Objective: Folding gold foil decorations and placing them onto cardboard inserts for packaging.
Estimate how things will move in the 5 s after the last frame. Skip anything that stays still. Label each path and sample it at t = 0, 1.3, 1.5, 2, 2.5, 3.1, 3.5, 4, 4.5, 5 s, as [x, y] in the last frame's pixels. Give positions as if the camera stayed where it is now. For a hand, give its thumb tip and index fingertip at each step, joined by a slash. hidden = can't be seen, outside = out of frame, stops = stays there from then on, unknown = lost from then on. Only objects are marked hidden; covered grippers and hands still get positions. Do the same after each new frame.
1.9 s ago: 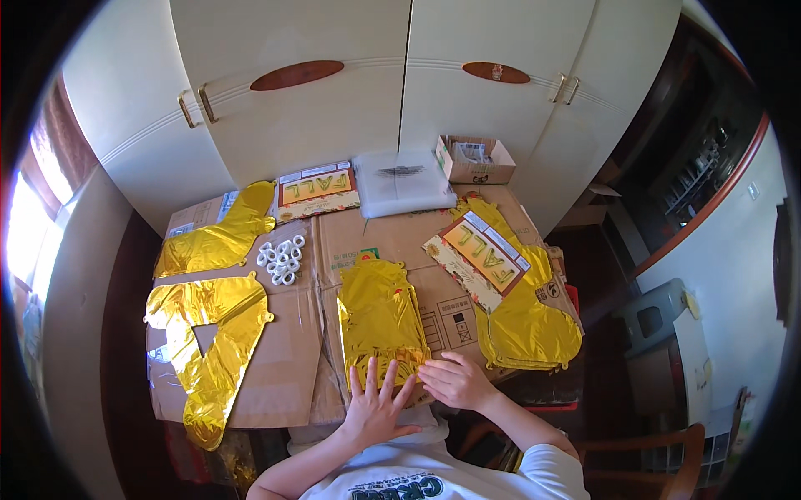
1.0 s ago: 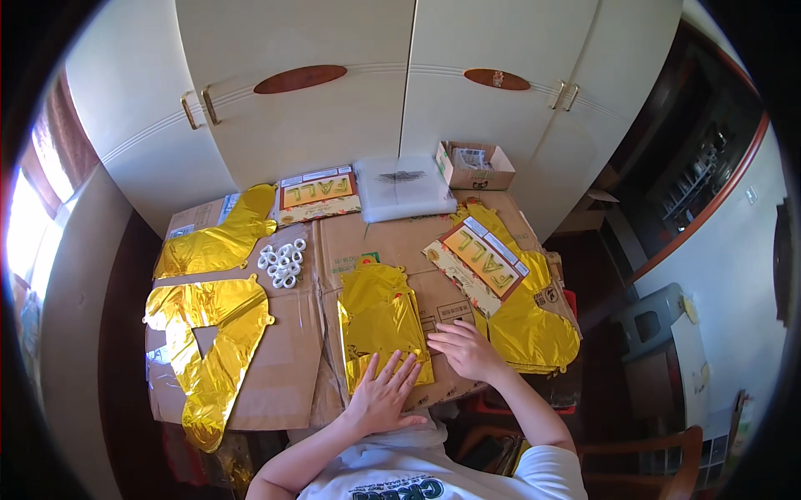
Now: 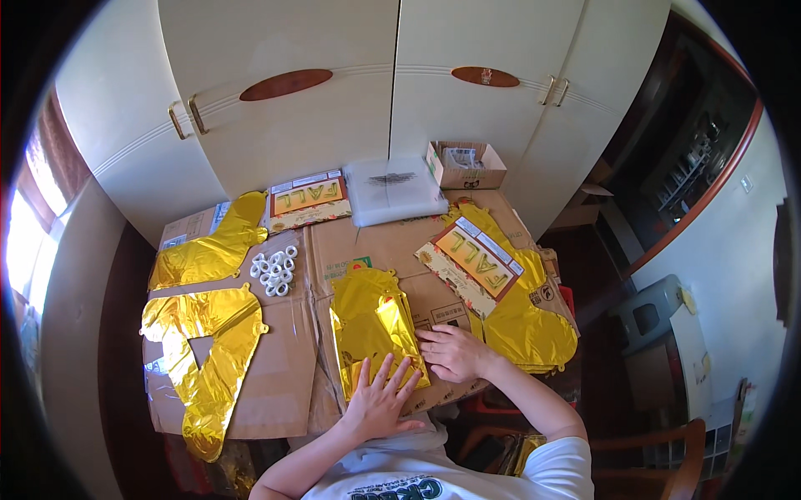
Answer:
right hand: [435, 365]/[421, 355] [424, 352]/[420, 344] [423, 346]/[420, 338] [416, 318]/[412, 307] [406, 356]/[395, 337] [363, 378]/[348, 358] [356, 366]/[339, 351] [341, 318]/[348, 313] [338, 318]/[343, 312] [339, 329]/[348, 293]

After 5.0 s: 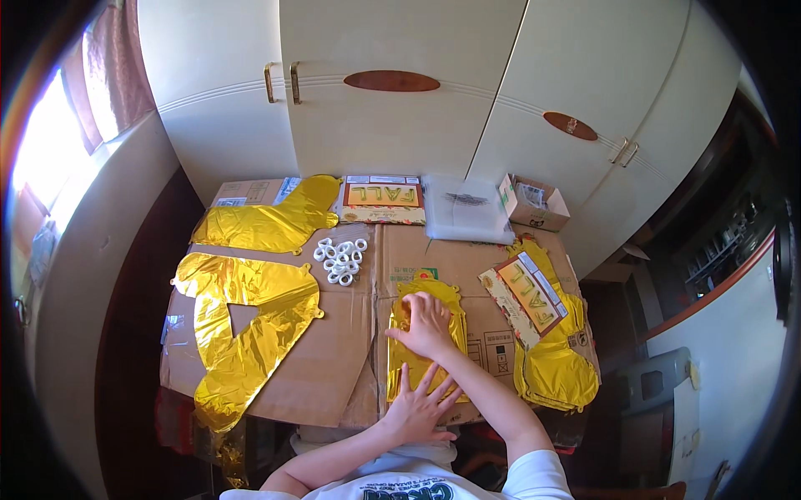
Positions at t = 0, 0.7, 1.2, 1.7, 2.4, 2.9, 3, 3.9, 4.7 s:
left hand: [455, 437]/[462, 386] [455, 436]/[462, 385] [454, 436]/[454, 390] [456, 433]/[461, 384] [434, 432]/[444, 393] stops
right hand: [389, 331]/[406, 298] [394, 338]/[395, 318] [388, 381]/[387, 345] [453, 352]/[448, 344] [478, 369]/[472, 366] [467, 364]/[467, 350] [463, 362]/[466, 347] [452, 361]/[460, 351] [459, 390]/[470, 374]

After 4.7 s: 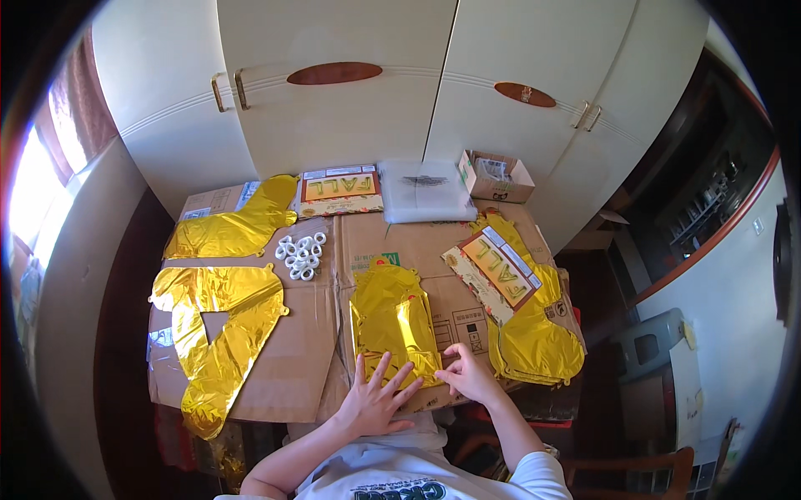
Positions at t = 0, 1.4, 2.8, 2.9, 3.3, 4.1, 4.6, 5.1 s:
FALL printed cardboard insert: [492, 272] [492, 272] [485, 270] [488, 271] [497, 262] [406, 383] [399, 369] [399, 366]
right hand: [436, 373]/[446, 356] [458, 338]/[466, 308] [492, 289]/[517, 245] [496, 287]/[519, 244] [518, 260]/[521, 251] [431, 418]/[415, 411] [416, 416]/[407, 396] [421, 373]/[416, 353]

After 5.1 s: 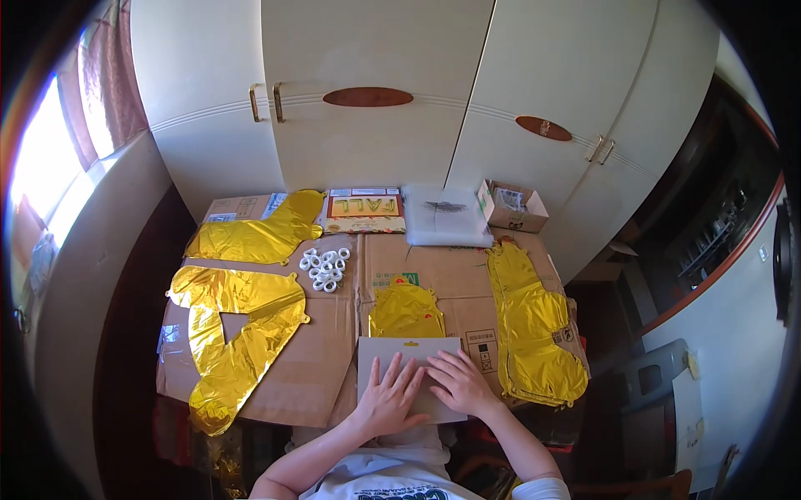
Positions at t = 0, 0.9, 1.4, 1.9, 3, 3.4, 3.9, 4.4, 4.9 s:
folded gold foil letter balloon: [407, 315] [404, 314] [407, 318] [406, 358] [400, 362] [409, 371] [407, 366] [408, 364] [413, 371]
right hand: [432, 389]/[428, 369] [416, 301]/[430, 282] [425, 312]/[421, 308] [441, 365]/[424, 360] [408, 368]/[390, 346] [407, 368]/[392, 346] [411, 369]/[403, 347] [420, 367]/[414, 346] [419, 368]/[420, 349]

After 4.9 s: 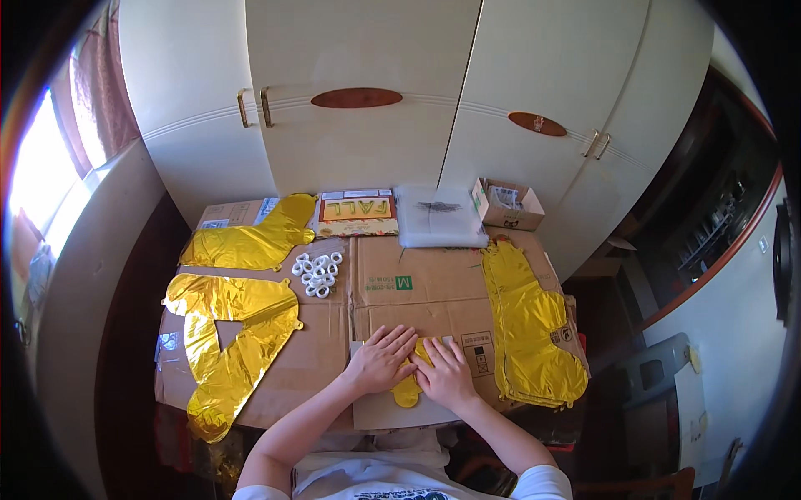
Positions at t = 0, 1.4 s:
right hand: [415, 372]/[415, 352] [421, 366]/[427, 340]

